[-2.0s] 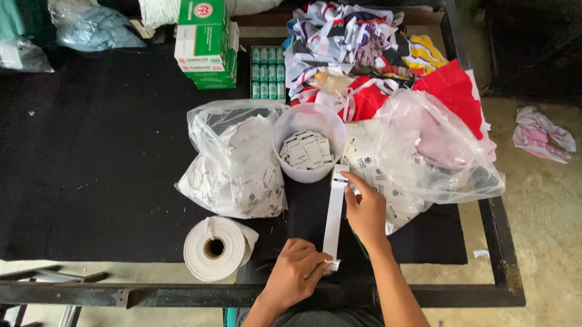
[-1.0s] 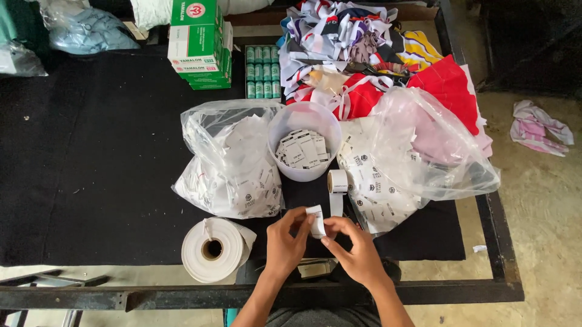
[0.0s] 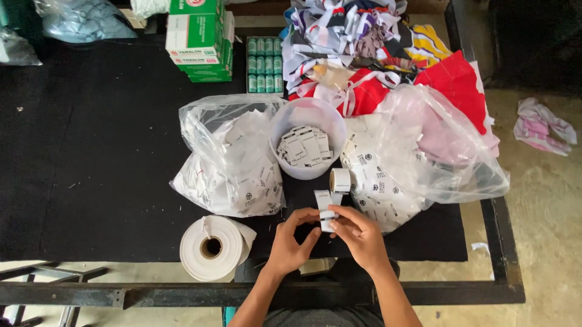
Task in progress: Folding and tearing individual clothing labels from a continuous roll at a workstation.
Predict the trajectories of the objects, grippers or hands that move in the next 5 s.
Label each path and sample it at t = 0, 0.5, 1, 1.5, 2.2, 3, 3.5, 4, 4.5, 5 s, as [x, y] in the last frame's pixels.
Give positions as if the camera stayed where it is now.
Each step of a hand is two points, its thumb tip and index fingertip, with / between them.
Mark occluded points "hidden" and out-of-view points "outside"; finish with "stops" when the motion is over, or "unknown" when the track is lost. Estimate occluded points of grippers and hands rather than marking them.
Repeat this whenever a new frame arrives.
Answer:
left hand: [319, 229]/[318, 212] [319, 232]/[319, 218] [320, 233]/[322, 230] [321, 231]/[322, 227] [321, 231]/[320, 224] [322, 230]/[321, 223] [321, 230]/[323, 224] stops
right hand: [332, 225]/[329, 208] [332, 230]/[329, 209] [332, 232]/[329, 212] [330, 232]/[327, 216] [328, 230]/[324, 215] [326, 231]/[322, 223] [327, 232]/[323, 225] stops

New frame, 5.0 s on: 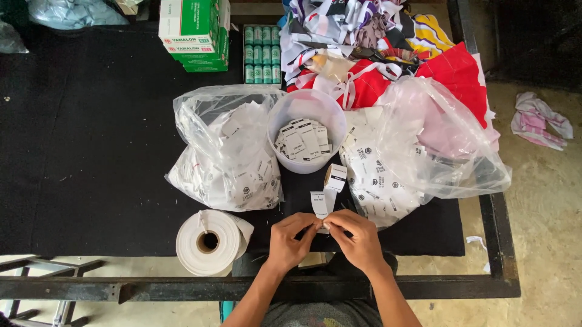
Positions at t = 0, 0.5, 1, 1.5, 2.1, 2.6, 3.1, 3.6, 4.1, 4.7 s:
white printed label piece: [319, 205] [320, 204] [320, 205] [320, 205] [319, 207] [307, 207] [311, 207] [317, 208] stops

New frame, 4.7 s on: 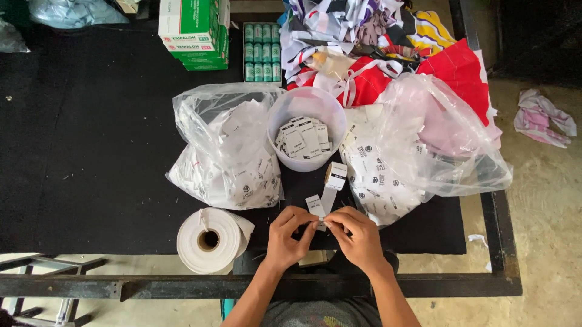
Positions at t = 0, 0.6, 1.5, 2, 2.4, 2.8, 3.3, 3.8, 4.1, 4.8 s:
green and red thread snips: hidden hidden [353, 222] [361, 223] [348, 218] [340, 219] [336, 222] stops
right hand: [327, 223]/[324, 221] [329, 223]/[327, 207] [356, 212]/[354, 204] [359, 224]/[360, 219] [347, 227]/[351, 228] [335, 224]/[327, 218] [331, 225]/[324, 222] stops

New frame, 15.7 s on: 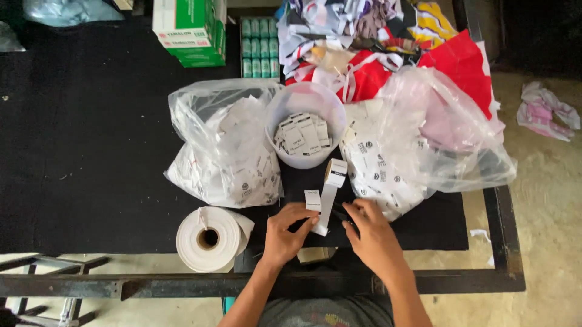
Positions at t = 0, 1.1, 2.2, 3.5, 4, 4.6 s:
green and red thread snips: [347, 219] hidden hidden [359, 224] stops
white printed label piece: [313, 202] [319, 201] [323, 212] hidden hidden hidden
left hand: [317, 220]/[317, 214] [316, 236]/[328, 213] [303, 214]/[308, 192] [303, 204]/[314, 203] stops
right hand: [343, 225]/[343, 205] [325, 218]/[320, 222] [334, 231]/[339, 240] [313, 136]/[306, 136] [296, 131]/[294, 132] [291, 146]/[287, 146]

